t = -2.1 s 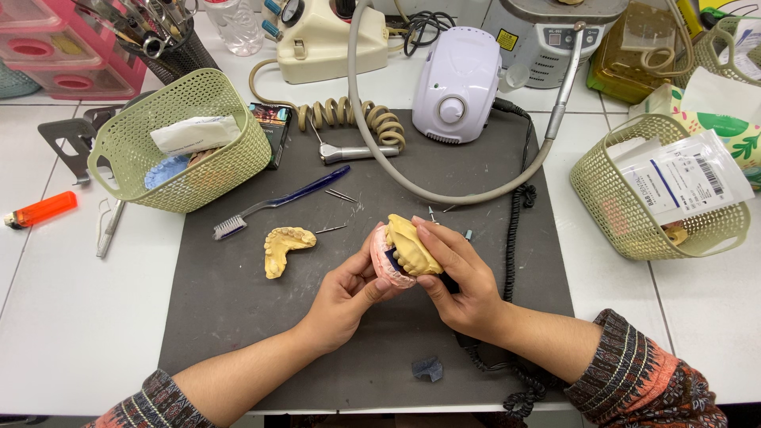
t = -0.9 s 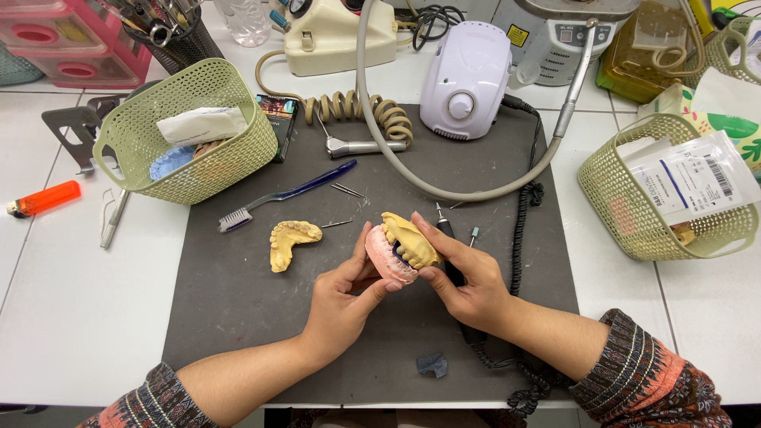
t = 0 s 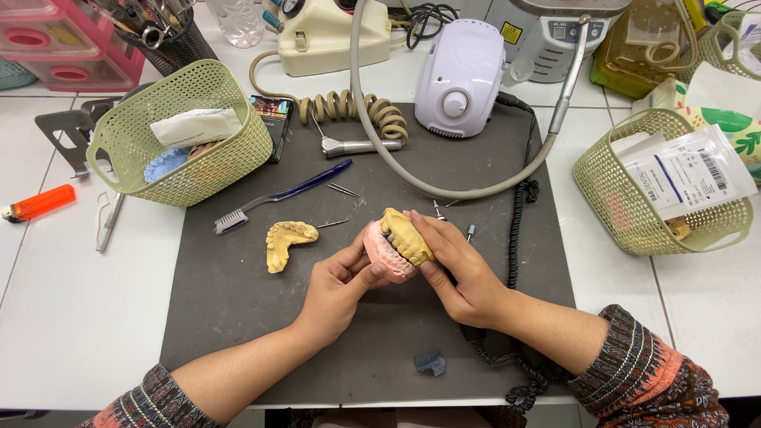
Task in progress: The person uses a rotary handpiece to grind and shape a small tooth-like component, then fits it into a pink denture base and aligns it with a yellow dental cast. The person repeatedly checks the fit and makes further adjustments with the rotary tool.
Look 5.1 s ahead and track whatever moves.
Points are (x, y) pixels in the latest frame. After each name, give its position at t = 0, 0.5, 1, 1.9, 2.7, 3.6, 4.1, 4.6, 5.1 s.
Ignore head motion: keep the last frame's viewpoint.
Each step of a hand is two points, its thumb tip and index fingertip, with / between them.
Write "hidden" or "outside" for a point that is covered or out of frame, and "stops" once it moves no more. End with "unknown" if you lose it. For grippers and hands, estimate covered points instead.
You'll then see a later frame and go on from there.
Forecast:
yellow full-arch dental cast: (405, 237) (407, 239) (404, 238) (419, 252) (418, 256) (414, 267) (410, 266) (405, 252) (410, 255)
pink dental model: (384, 256) (384, 256) (382, 254) (419, 282) (411, 285) (406, 298) (405, 291) (402, 283) (408, 285)
blue articulating paper: (391, 243) (389, 248) (386, 248) (436, 273) (422, 278) (424, 289) (417, 286) (399, 273) (392, 271)
left hand: (378, 266)/(378, 228) (384, 272)/(379, 226) (384, 270)/(374, 224) (400, 299)/(385, 267) (399, 300)/(396, 231) (397, 303)/(402, 258) (408, 308)/(408, 242) (399, 308)/(392, 233) (390, 297)/(397, 225)
right hand: (421, 264)/(412, 215) (419, 267)/(411, 222) (414, 272)/(409, 220) (413, 305)/(428, 239) (410, 308)/(423, 243) (408, 295)/(418, 248) (405, 299)/(418, 245) stops

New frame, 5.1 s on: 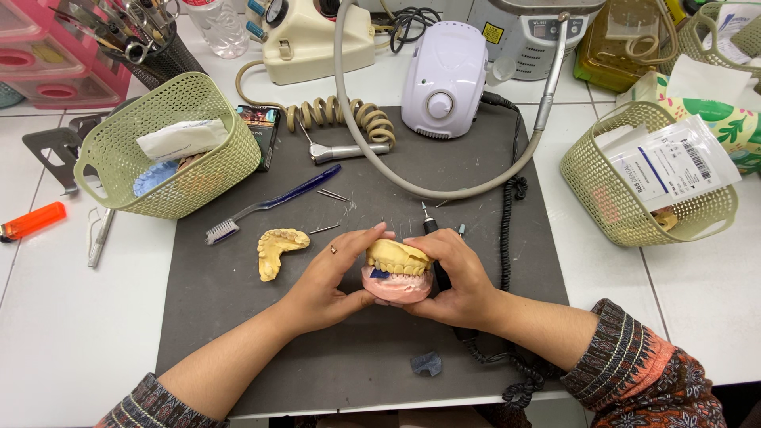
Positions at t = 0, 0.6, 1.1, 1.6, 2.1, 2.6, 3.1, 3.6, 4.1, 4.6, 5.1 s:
yellow full-arch dental cast: (397, 257) (394, 261) (399, 265) (393, 260) (396, 259) (398, 262) (395, 270) (400, 275) (389, 261) (393, 265) (384, 253)
pink dental model: (396, 287) (393, 291) (397, 296) (393, 291) (394, 289) (404, 292) (403, 298) (405, 304) (392, 288) (393, 294) (386, 282)
blue articulating paper: (379, 273) (377, 279) (382, 282) (380, 278) (381, 276) (371, 279) (369, 283) (372, 290) (373, 282) (392, 287) (398, 269)
left hand: (379, 299)/(383, 227) (380, 302)/(381, 241) (385, 318)/(387, 243) (387, 313)/(382, 243) (389, 309)/(385, 243) (377, 304)/(384, 238) (375, 292)/(389, 246) (387, 312)/(390, 255) (384, 299)/(381, 242) (385, 303)/(387, 243) (386, 307)/(381, 244)
right hand: (398, 299)/(409, 244) (392, 307)/(402, 247) (394, 319)/(407, 254) (397, 319)/(403, 250) (399, 313)/(404, 244) (393, 309)/(404, 251) (386, 312)/(402, 259) (389, 325)/(404, 263) (394, 313)/(398, 240) (399, 319)/(407, 246) (398, 308)/(406, 240)

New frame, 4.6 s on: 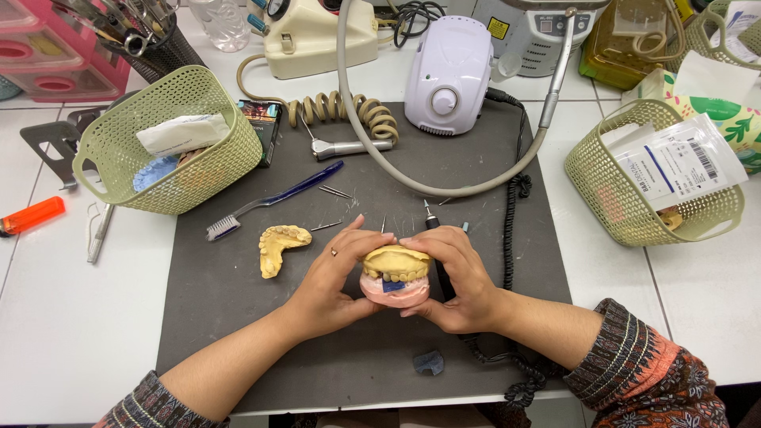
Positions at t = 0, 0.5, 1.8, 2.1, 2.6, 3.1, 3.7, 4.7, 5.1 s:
yellow full-arch dental cast: (395, 263) (385, 250) (384, 249) (383, 241) (385, 249) (385, 258) (378, 280) (378, 265) (387, 252)
pink dental model: (395, 292) (388, 280) (388, 280) (386, 271) (387, 278) (386, 287) (390, 310) (396, 290) (395, 279)
blue articulating paper: (394, 285) (400, 267) (402, 269) (398, 260) (400, 269) (401, 278) (397, 296) (395, 272) (396, 264)
left hand: (387, 301)/(389, 241) (387, 305)/(382, 241) (390, 302)/(384, 227) (389, 295)/(385, 222) (391, 299)/(385, 229) (394, 304)/(382, 240) (335, 272)/(394, 230) (354, 253)/(392, 237) (397, 308)/(385, 236)
right hand: (401, 317)/(409, 244) (400, 307)/(408, 238) (400, 297)/(405, 231) (398, 291)/(400, 226) (400, 289)/(404, 229) (399, 294)/(403, 237) (402, 308)/(388, 251) (404, 305)/(393, 246) (405, 300)/(411, 239)

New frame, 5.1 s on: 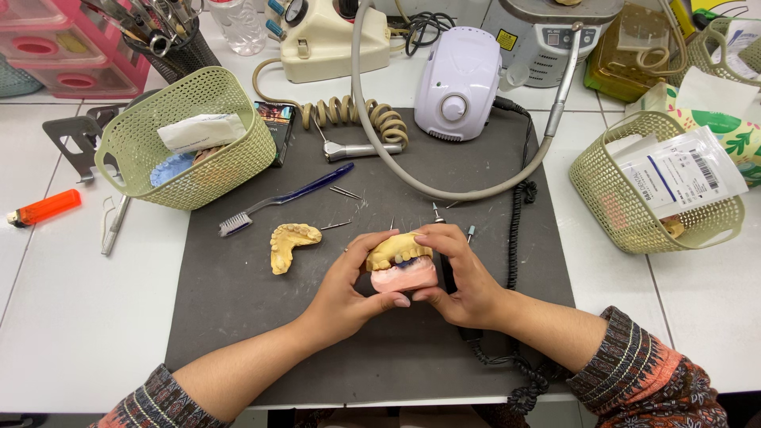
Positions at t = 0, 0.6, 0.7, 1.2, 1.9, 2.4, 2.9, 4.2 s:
yellow full-arch dental cast: (397, 251) (393, 259) (390, 258) (394, 268) (394, 274) (395, 273) (391, 261) (417, 260)
pink dental model: (404, 277) (395, 288) (393, 287) (394, 299) (397, 302) (397, 302) (395, 291) (410, 289)
blue articulating paper: (405, 263) (402, 277) (402, 276) (407, 284) hidden hidden (401, 277) (405, 274)
left hand: (406, 305)/(394, 235) (407, 309)/(393, 238) (406, 303)/(391, 239) (412, 303)/(399, 247) (417, 312)/(403, 251) (415, 311)/(403, 251) (405, 312)/(389, 242) (403, 310)/(400, 228)
right hand: (413, 298)/(421, 238) (409, 304)/(419, 254) (413, 301)/(423, 265) (414, 290)/(418, 281) (411, 294)/(416, 281) (413, 292)/(421, 281) (410, 314)/(406, 236) (416, 301)/(426, 248)

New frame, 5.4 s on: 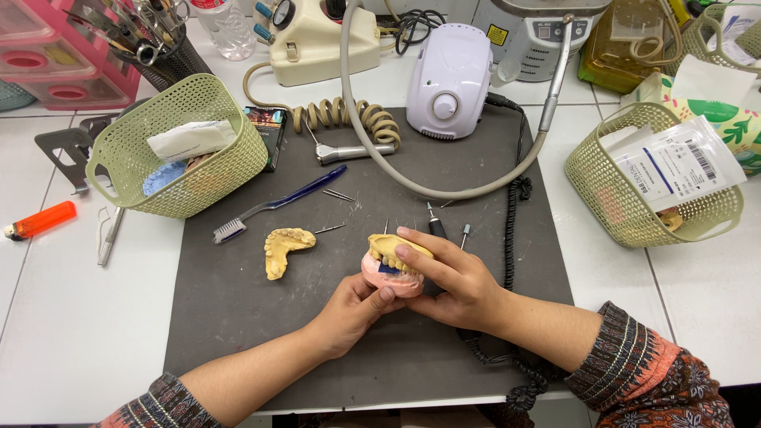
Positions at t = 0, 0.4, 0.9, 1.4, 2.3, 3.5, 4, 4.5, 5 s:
yellow full-arch dental cast: (398, 251) (396, 248) (407, 257) (402, 275) (403, 275) (394, 242) (379, 230) (374, 232) (359, 231)
pink dental model: (391, 278) (392, 275) (404, 287) (400, 306) (400, 305) (394, 282) (402, 264) (459, 174) (447, 163)
blue articulating paper: (388, 269) (389, 265) (413, 277) (412, 300) (398, 289) hidden (387, 288) (392, 281) (392, 281)
left hand: (387, 288)/(411, 282) (390, 284)/(410, 277) (388, 281)/(399, 257) (397, 296)/(409, 283) (388, 293)/(399, 276) (378, 271)/(378, 231) (371, 252)/(362, 211) (368, 248)/(359, 215) (350, 243)/(339, 218)
right hand: (396, 300)/(398, 250) (396, 299)/(400, 243) (408, 299)/(426, 252) (405, 320)/(423, 275) (403, 313)/(423, 273) (411, 302)/(400, 274) (418, 285)/(415, 252) (464, 193)/(451, 177) (461, 187)/(437, 171)

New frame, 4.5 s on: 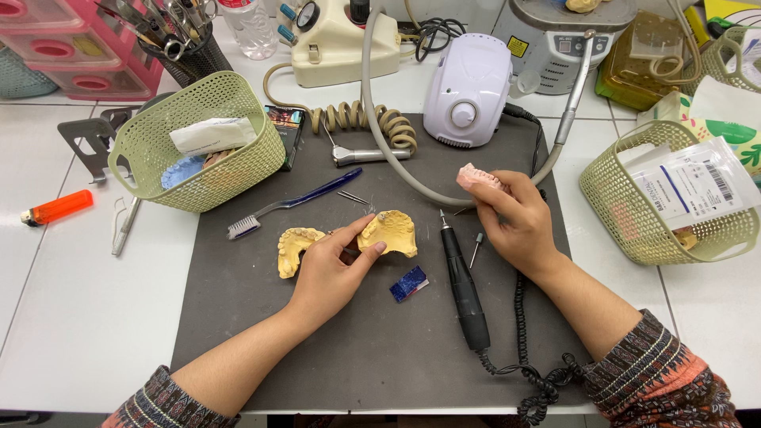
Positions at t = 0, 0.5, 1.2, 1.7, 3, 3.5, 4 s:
yellow full-arch dental cast: (388, 233) (372, 232) (383, 241) (374, 239) stops
pink dental model: (478, 180) (465, 168) (476, 174) stops
black rotary handpiece: (464, 289) (464, 289) (456, 300) (436, 317) (439, 315) stops
metal bur with pointed tip: (442, 216) (442, 216) (411, 231) (415, 265) (482, 221) (450, 216) (423, 211)
thin metal bur: (400, 232) (400, 232) (400, 232) (400, 232) (400, 232) (400, 232) (416, 220)
left hand: (382, 249)/(374, 215) (364, 243)/(355, 218) (390, 262)/(391, 223) (458, 362)/(455, 351) (454, 345)/(438, 354) (451, 354)/(441, 337) (450, 353)/(444, 340)
right hand: (480, 198)/(469, 182) (477, 193)/(454, 176) (430, 277)/(430, 217) (425, 317)/(429, 279) (502, 201)/(475, 204) (420, 230)/(406, 206) (432, 217)/(430, 207)

